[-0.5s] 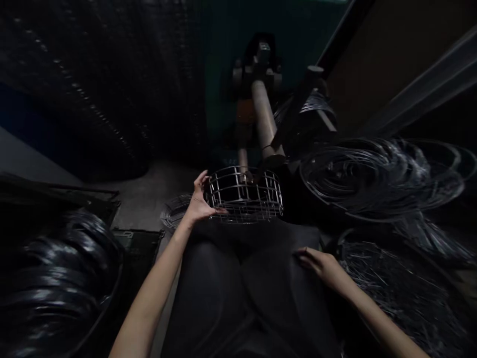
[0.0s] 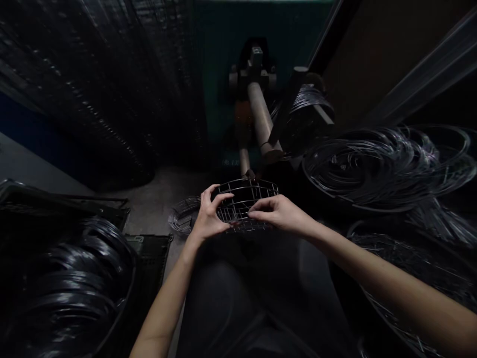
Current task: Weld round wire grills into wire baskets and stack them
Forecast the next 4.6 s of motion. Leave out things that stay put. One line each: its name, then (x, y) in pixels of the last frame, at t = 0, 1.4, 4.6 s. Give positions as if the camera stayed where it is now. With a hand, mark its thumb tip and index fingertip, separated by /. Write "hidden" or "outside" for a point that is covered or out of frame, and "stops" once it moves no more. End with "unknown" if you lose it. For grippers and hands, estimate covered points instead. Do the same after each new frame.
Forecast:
round wire basket: (244, 204) (260, 197) (268, 211)
left hand: (237, 222)/(232, 197) (252, 212)/(249, 184) (260, 228)/(251, 194)
right hand: (249, 213)/(248, 215) (267, 209)/(255, 203) (368, 242)/(368, 241)

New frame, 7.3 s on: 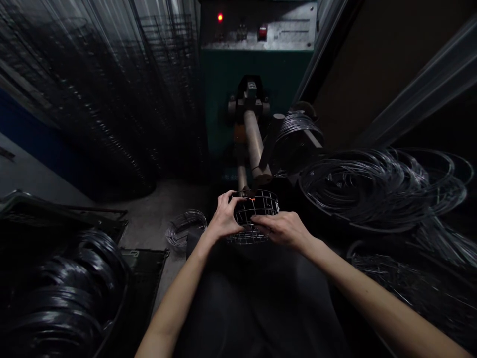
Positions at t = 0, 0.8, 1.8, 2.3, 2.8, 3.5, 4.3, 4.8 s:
round wire basket: (253, 216) (248, 208) (243, 201) (248, 230) (259, 239) (252, 219) (252, 217) (248, 218)
left hand: (248, 227)/(245, 199) (247, 211)/(242, 185) (231, 210)/(211, 182) (244, 249)/(243, 221) (254, 260)/(258, 230) (246, 238)/(247, 212) (247, 234)/(245, 206) (249, 229)/(245, 201)
right hand: (259, 223)/(251, 218) (261, 202)/(262, 203) (299, 249)/(295, 255) (270, 255)/(268, 253) (264, 258)/(260, 246) (260, 237)/(252, 230) (261, 230)/(255, 224) (260, 222)/(253, 216)

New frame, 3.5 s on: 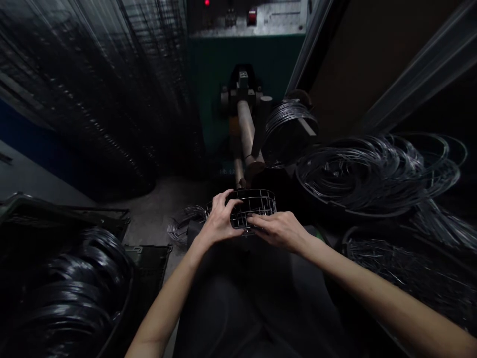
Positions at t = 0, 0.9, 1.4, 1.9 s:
round wire basket: (247, 211) (248, 209) (244, 211) (240, 202)
left hand: (242, 230)/(242, 204) (243, 226)/(241, 199) (245, 221)/(241, 193) (242, 207)/(238, 182)
right hand: (256, 228)/(248, 221) (257, 221)/(250, 216) (256, 213)/(249, 208) (256, 201)/(250, 197)

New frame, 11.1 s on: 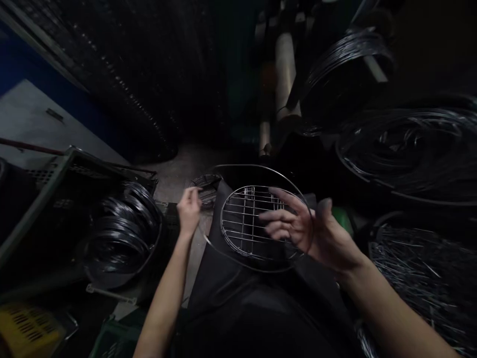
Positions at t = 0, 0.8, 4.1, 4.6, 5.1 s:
round wire basket: (257, 223) (268, 219) hidden hidden (292, 198)
round wire grill with crossbars: (253, 217) (267, 222) hidden hidden (285, 215)
left hand: (194, 190)/(198, 189) (226, 207)/(227, 198) unknown
right hand: (312, 196)/(269, 190) (306, 217)/(299, 208) (464, 258)/(466, 256) outside unknown

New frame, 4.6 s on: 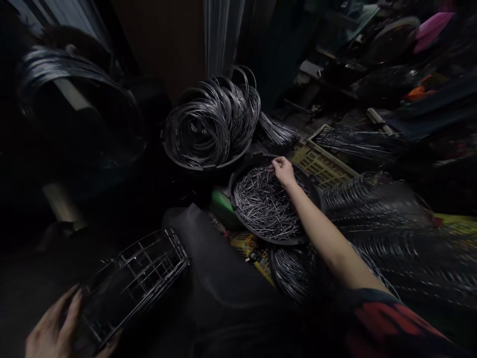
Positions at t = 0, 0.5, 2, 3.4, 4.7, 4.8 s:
round wire basket: hidden (139, 277) (70, 293) (51, 280) (66, 251) (60, 254)
round wire grill with crossbars: hidden (148, 298) (85, 322) (68, 306) (84, 265) (78, 266)

